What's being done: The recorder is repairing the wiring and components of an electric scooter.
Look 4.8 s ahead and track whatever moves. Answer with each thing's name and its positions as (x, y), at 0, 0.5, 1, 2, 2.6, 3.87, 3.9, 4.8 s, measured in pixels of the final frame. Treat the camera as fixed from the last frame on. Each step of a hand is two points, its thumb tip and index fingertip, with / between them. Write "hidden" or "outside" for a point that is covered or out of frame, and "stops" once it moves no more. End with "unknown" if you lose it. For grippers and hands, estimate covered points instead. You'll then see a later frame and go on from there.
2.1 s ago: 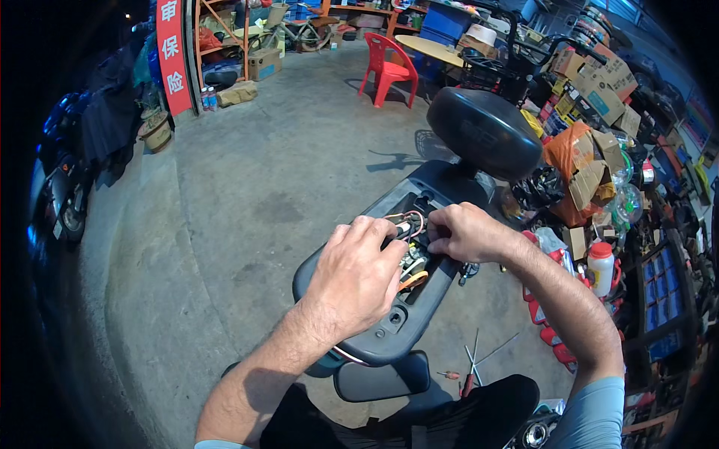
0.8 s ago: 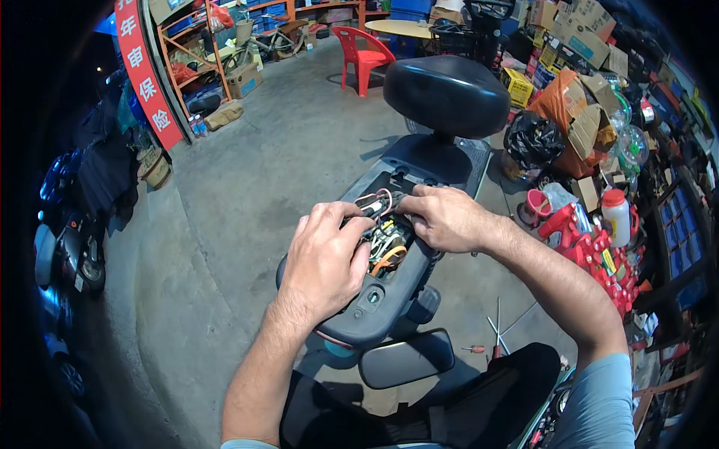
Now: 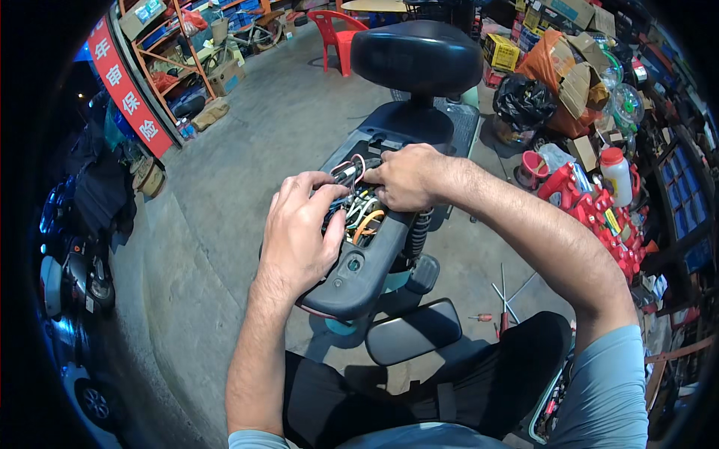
bundle of white, pink and orange wires: (357, 202) (363, 199) (356, 200) (346, 198) (355, 198) (345, 209) (344, 212) (346, 204)
left hand: (337, 214)/(341, 193) (334, 211)/(337, 192) (316, 202)/(320, 186) (314, 232)/(332, 220) (316, 228)/(331, 200) (317, 231)/(330, 191) (316, 229)/(328, 191) (315, 213)/(321, 186)
right hand: (384, 194)/(368, 179) (408, 183)/(390, 180) (418, 190)/(394, 182) (386, 224)/(369, 222) (401, 176)/(379, 157) (351, 184)/(346, 167) (347, 184)/(345, 171) (347, 169)/(355, 153)

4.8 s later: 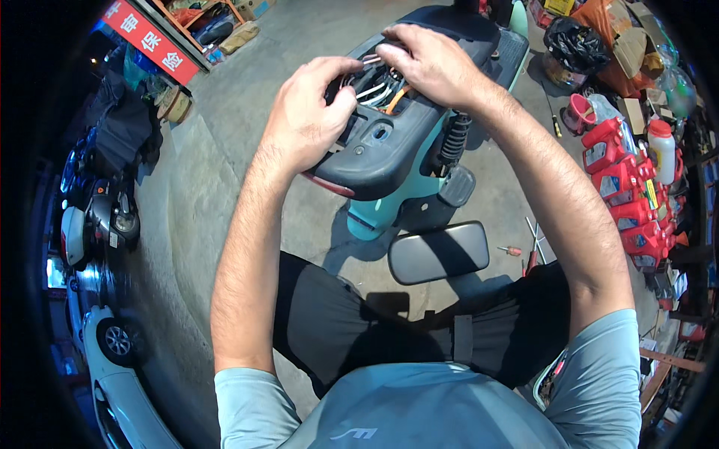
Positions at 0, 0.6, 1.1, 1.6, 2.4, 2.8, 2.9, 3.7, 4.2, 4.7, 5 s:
left hand: (343, 89)/(352, 64) (331, 74)/(341, 58) (318, 86)/(329, 72) (319, 86)/(332, 71) (319, 105)/(340, 95) (323, 111)/(346, 102) (324, 105)/(345, 89) (327, 77)/(338, 64) (323, 79)/(338, 70) (313, 84)/(328, 79) (308, 92)/(322, 85)
right hand: (381, 49)/(392, 41) (384, 42)/(388, 41) (392, 36)/(393, 33) (440, 73)/(426, 57) (414, 60)/(401, 55) (416, 65)/(395, 55) (420, 65)/(391, 49) (423, 260)/(407, 258) (368, 290)/(361, 280) (377, 275)/(380, 275) (456, 234)/(455, 233)

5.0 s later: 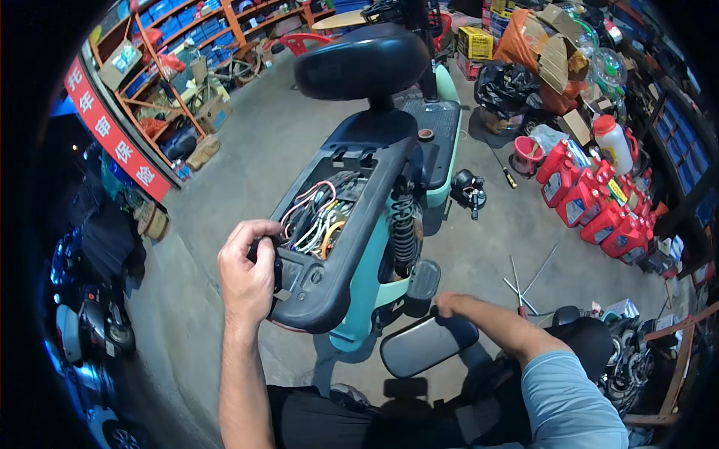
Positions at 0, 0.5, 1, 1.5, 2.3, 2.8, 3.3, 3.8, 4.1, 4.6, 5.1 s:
teal and black electric scooter: (388, 140) (388, 140) (388, 140) (388, 140) (388, 140) (388, 140) (388, 140) (388, 140) (388, 140) (388, 140) (410, 116)
left hand: (264, 242)/(274, 233) (254, 240)/(263, 230) (253, 241)/(260, 227) (273, 247)/(268, 225) (299, 275)/(283, 246) outside/(253, 443) outside (159, 280)/(170, 280) (199, 129)/(207, 132) outside/(326, 9) outside/(339, 1)
right hand: (440, 316)/(439, 315) (470, 303)/(470, 297) (481, 300)/(482, 290) (462, 266)/(466, 263) (396, 50)/(394, 38) (394, 89)/(395, 76) (386, 98)/(393, 86) (378, 117)/(393, 103) (370, 118)/(390, 108) outside outside

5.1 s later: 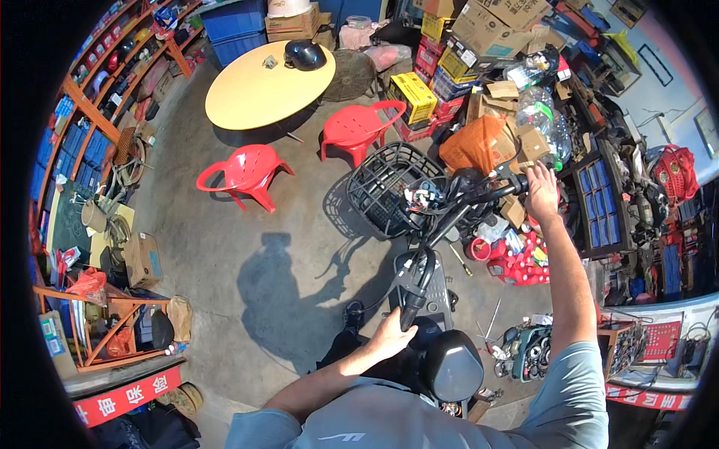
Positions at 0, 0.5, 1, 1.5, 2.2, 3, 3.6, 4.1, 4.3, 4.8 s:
teal and black electric scooter: (429, 309) (430, 311) (438, 329) (439, 332) (441, 334) (451, 334) (445, 334) (446, 336) stops
left hand: (415, 326)/(409, 312) (394, 270)/(387, 257) (399, 293)/(390, 284) (387, 299)/(380, 290) (400, 304)/(395, 293) (397, 308)/(387, 300) (391, 307)/(385, 298) (389, 308)/(381, 299) (389, 308)/(379, 298) (370, 313)/(357, 306)
right hand: (533, 190)/(526, 169) (549, 235)/(554, 218) (548, 270)/(557, 253) (548, 271)/(555, 256) (550, 273)/(556, 259) (549, 274)/(556, 260) (548, 270)/(555, 256) (546, 270)/(553, 256) (545, 270)/(552, 256) (535, 269)/(544, 256)

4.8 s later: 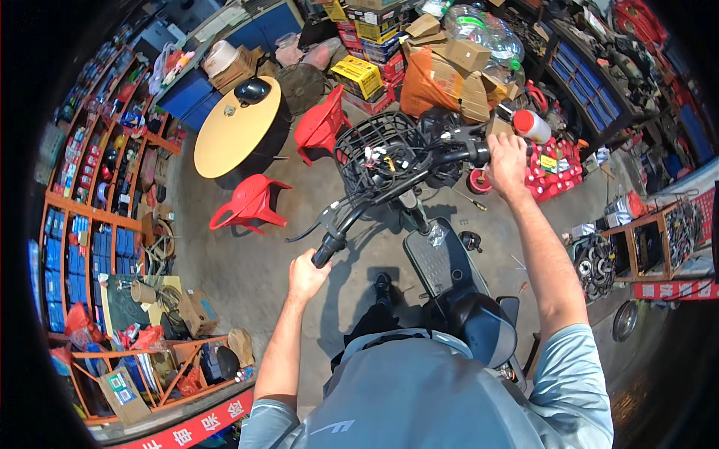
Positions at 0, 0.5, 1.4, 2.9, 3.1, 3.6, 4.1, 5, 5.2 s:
teal and black electric scooter: (447, 273) (447, 274) (410, 257) stops
left hand: (330, 264)/(318, 262) (331, 270)/(319, 270) (334, 192)/(337, 188) (380, 185)/(383, 181) stops
right hand: (492, 162)/(491, 143) (487, 159)/(481, 139) (384, 154)/(390, 137) (410, 174)/(414, 163) (410, 173)/(414, 163) (404, 167)/(409, 158) (412, 159)/(410, 163) (403, 176)/(403, 168) (404, 175)/(404, 166)

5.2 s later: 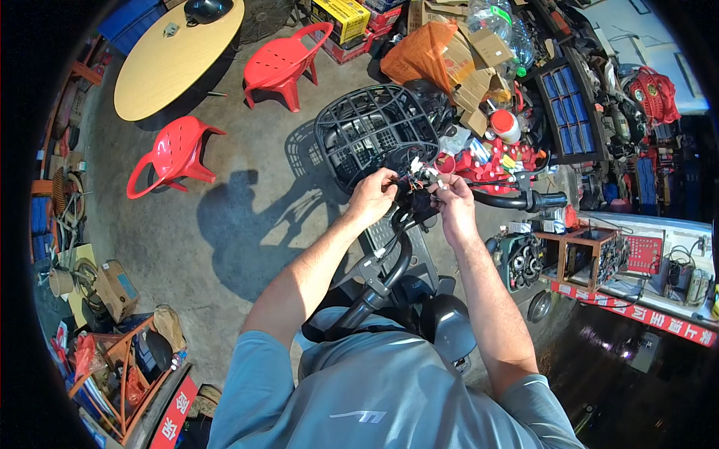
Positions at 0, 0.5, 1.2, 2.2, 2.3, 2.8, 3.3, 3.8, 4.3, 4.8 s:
wire harness with white plastic connectors: (422, 176) (421, 177) (418, 174) (425, 169) (425, 169) (424, 170) (423, 171) (424, 171) (435, 169) (442, 166)
right hand: (438, 190)/(440, 179) (425, 191)/(435, 185) (418, 185)/(422, 182) (437, 170)/(437, 176) (436, 171)/(435, 175) (438, 172)/(437, 179) (438, 173)/(437, 177) (433, 178)/(435, 172) (442, 171)/(443, 174) (448, 170)/(448, 175)

